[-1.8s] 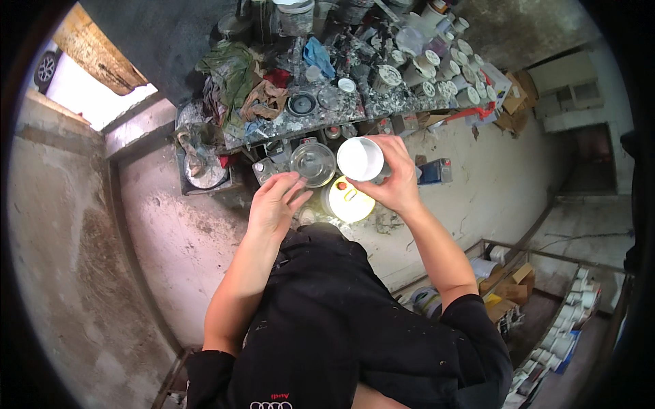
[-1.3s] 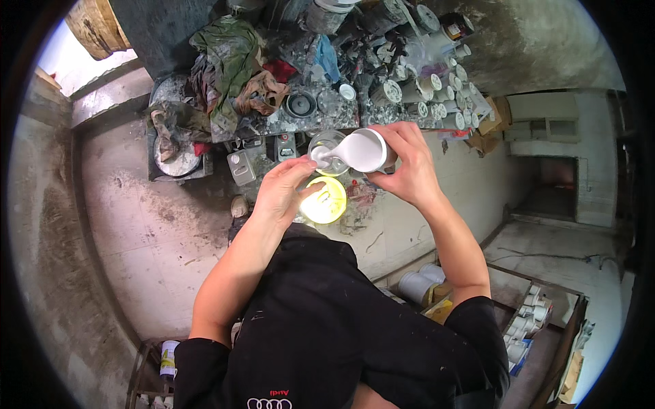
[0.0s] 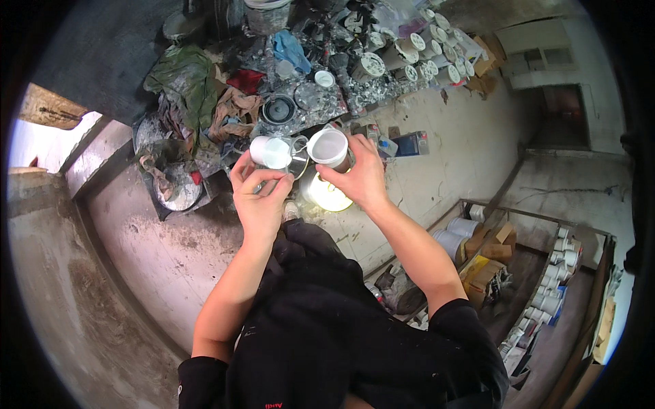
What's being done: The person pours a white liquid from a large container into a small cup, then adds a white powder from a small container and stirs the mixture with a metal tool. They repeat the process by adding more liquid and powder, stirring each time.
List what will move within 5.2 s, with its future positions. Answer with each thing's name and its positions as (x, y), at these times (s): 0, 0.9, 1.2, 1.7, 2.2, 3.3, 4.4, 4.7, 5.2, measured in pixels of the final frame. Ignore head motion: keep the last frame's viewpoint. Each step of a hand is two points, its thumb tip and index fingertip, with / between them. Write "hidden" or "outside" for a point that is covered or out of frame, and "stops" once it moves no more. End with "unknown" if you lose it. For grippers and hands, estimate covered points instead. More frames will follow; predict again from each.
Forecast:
clear plastic cup: (272, 152) (238, 207) (220, 230) (218, 233) (218, 237) (234, 215) (256, 219) (254, 218) (234, 212)
small white paint tub: (330, 149) (316, 91) stops
rectangular metal solvent can: (245, 179) (245, 179) (245, 179) (245, 179) (245, 179) (254, 214) (275, 232) (274, 230) (261, 197)
left hand: (290, 177)/(282, 175) (230, 230)/(229, 233) (216, 246)/(216, 248) (218, 245)/(218, 248) (218, 249)/(218, 250) (238, 226)/(236, 225) (264, 229)/(261, 227) (261, 227)/(258, 225) (239, 222)/(237, 221)
right hand: (322, 168)/(336, 139) (308, 105)/(337, 90) (271, 179)/(271, 173) (242, 174)/(245, 166) (248, 175)/(243, 167) (283, 219)/(261, 199) (294, 231)/(283, 210) (295, 230)/(281, 209) (276, 204)/(264, 175)

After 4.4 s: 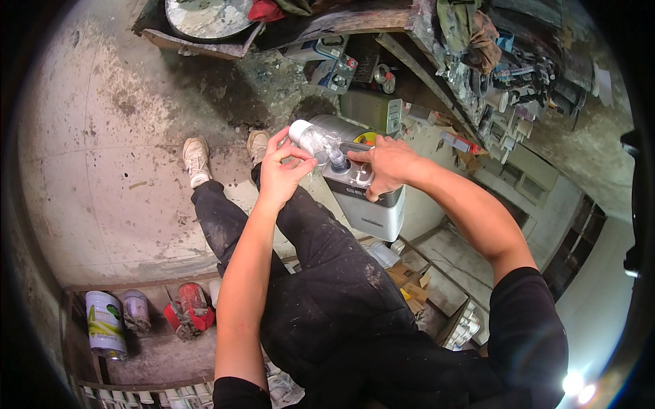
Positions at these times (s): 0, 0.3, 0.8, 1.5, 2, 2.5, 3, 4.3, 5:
clear plastic cup: (311, 140) (307, 135) (279, 103) (278, 119) (420, 50) (519, 57) (535, 85) (538, 83) (527, 91)
rectangular metal solvent can: (363, 186) (354, 179) (312, 112) (302, 82) (302, 82) (302, 82) (302, 82) hidden hidden
flat metal stirring ruler: hidden hidden hidden hidden (573, 85) (595, 125) (627, 168) (621, 143) (619, 154)
left hand: (314, 162)/(310, 155) (308, 156)/(304, 150) (276, 122)/(271, 118) (257, 139)/(248, 148) (413, 68)/(392, 65) (525, 60)/(516, 61) (537, 81)/(533, 80) (538, 81)/(534, 78) (528, 85)/(523, 83)
right hand: (376, 198)/(355, 155) (367, 195)/(347, 151) (310, 133)/(323, 89) (299, 181)/(313, 156) (526, 119)/(516, 106) (576, 152)/(575, 144) (615, 159)/(613, 150) (615, 135)/(607, 129) (612, 145)/(603, 138)

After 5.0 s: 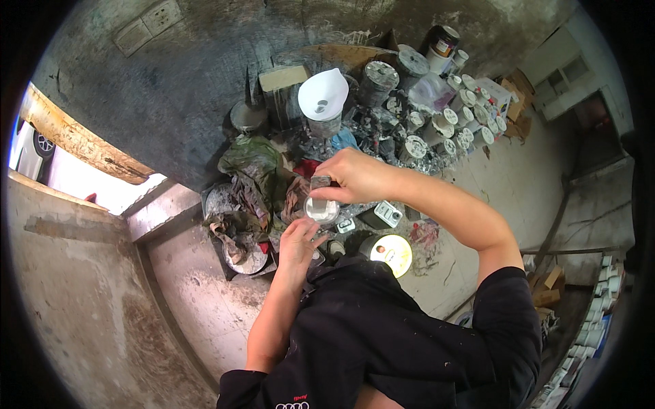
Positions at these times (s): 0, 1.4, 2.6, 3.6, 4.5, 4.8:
clear plastic cup: (321, 209) (324, 203) (326, 199) stops
flat metal stirring ruler: (320, 188) (328, 176) (335, 172) (335, 174) (334, 169) (334, 168)
left hand: (307, 221)/(307, 220) (308, 216)/(310, 215) (311, 212)/(312, 209) stops
right hand: (315, 198)/(325, 188) (322, 184)/(332, 175) (327, 182)/(338, 173) (328, 186)/(338, 176) (327, 181)/(336, 171) (327, 179)/(336, 168)

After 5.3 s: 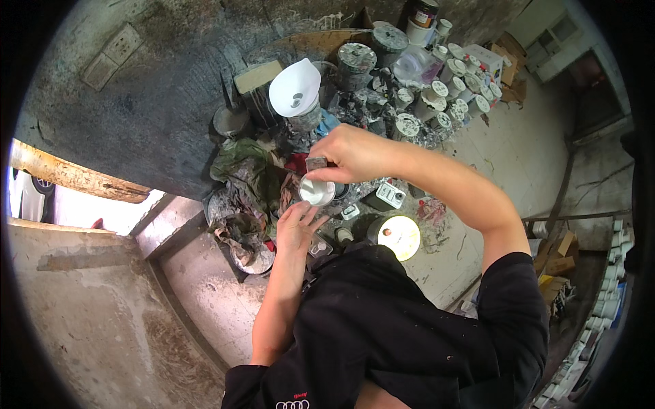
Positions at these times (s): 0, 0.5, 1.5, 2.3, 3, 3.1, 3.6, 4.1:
clear plastic cup: (317, 190) (319, 191) (318, 187) (318, 187) (312, 188) (314, 186) (309, 181) (296, 173)
flat metal stirring ruler: (315, 168) (314, 171) (318, 166) (318, 165) (314, 167) (314, 157) (325, 149) (353, 147)
left hand: (304, 204)/(306, 201) (306, 205)/(307, 202) (305, 201)/(307, 199) (306, 201)/(308, 200) (299, 199)/(301, 198) (300, 199)/(302, 199) (298, 196)/(298, 195) (284, 189)/(287, 186)
right hand: (313, 178)/(328, 167) (311, 181)/(322, 169) (314, 177)/(326, 165) (313, 176)/(324, 164) (311, 180)/(320, 166) (310, 173)/(321, 161) (317, 162)/(324, 151) (377, 124)/(369, 131)

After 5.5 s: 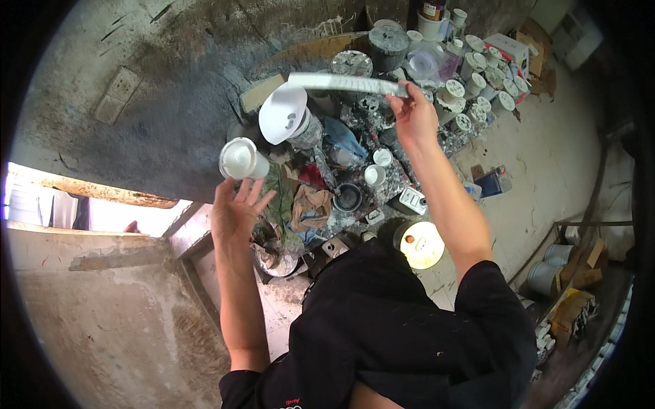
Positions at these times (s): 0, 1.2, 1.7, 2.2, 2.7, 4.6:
clear plastic cup: (243, 161) (240, 115) (247, 102) (254, 108) (243, 123) (336, 210)
small white paint tub: (374, 176) (374, 176) (375, 176) (382, 172) (378, 147) (376, 177)
flat metal stirring ruler: (348, 83) (365, 59) stops
left hand: (227, 179)/(235, 174) (245, 130)/(241, 129) (256, 132)/(252, 127) (261, 128)/(258, 125) (236, 132)/(236, 132) (336, 227)/(332, 226)
right hand: (411, 86)/(400, 83) (389, 191)/(402, 171) (368, 188)/(382, 170) (374, 183)/(389, 167) (375, 162)/(388, 136) (369, 188)/(382, 168)

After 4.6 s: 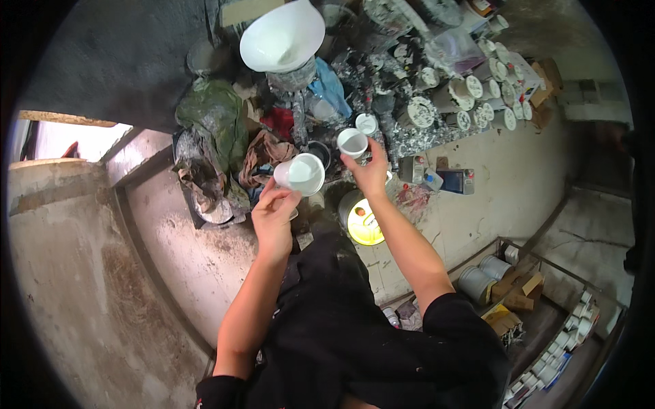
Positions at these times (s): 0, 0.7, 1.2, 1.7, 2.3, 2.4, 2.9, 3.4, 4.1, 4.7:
clear plastic cup: (301, 174) (246, 250) (251, 243) (279, 236) (296, 240) (297, 240) (291, 234) (258, 240) (222, 249) (234, 178)
rectangular metal solvent can: (280, 207) (280, 207) (277, 207) (288, 246) (301, 264) (301, 264) (295, 251) (280, 206) stops
flat metal stirring ruler: (418, 22) (418, 22) (418, 22) (418, 22) (418, 22) (418, 22) (418, 22) (418, 22) (418, 22) outside
left hand: (297, 195)/(292, 192) (241, 261)/(240, 262) (247, 254)/(245, 255) (279, 246)/(276, 245) (298, 253)/(295, 250) (298, 253)/(296, 250) (292, 243)/(290, 241) (257, 250)/(255, 250) (215, 263)/(215, 264) (222, 202)/(225, 199)
right hand: (343, 154)/(364, 136) (289, 224)/(300, 201) (292, 216)/(289, 193) (318, 256)/(300, 237) (324, 269)/(315, 248) (323, 269)/(316, 247) (325, 261)/(310, 238) (294, 214)/(298, 190) (366, 186)/(372, 181) (488, 49)/(471, 36)

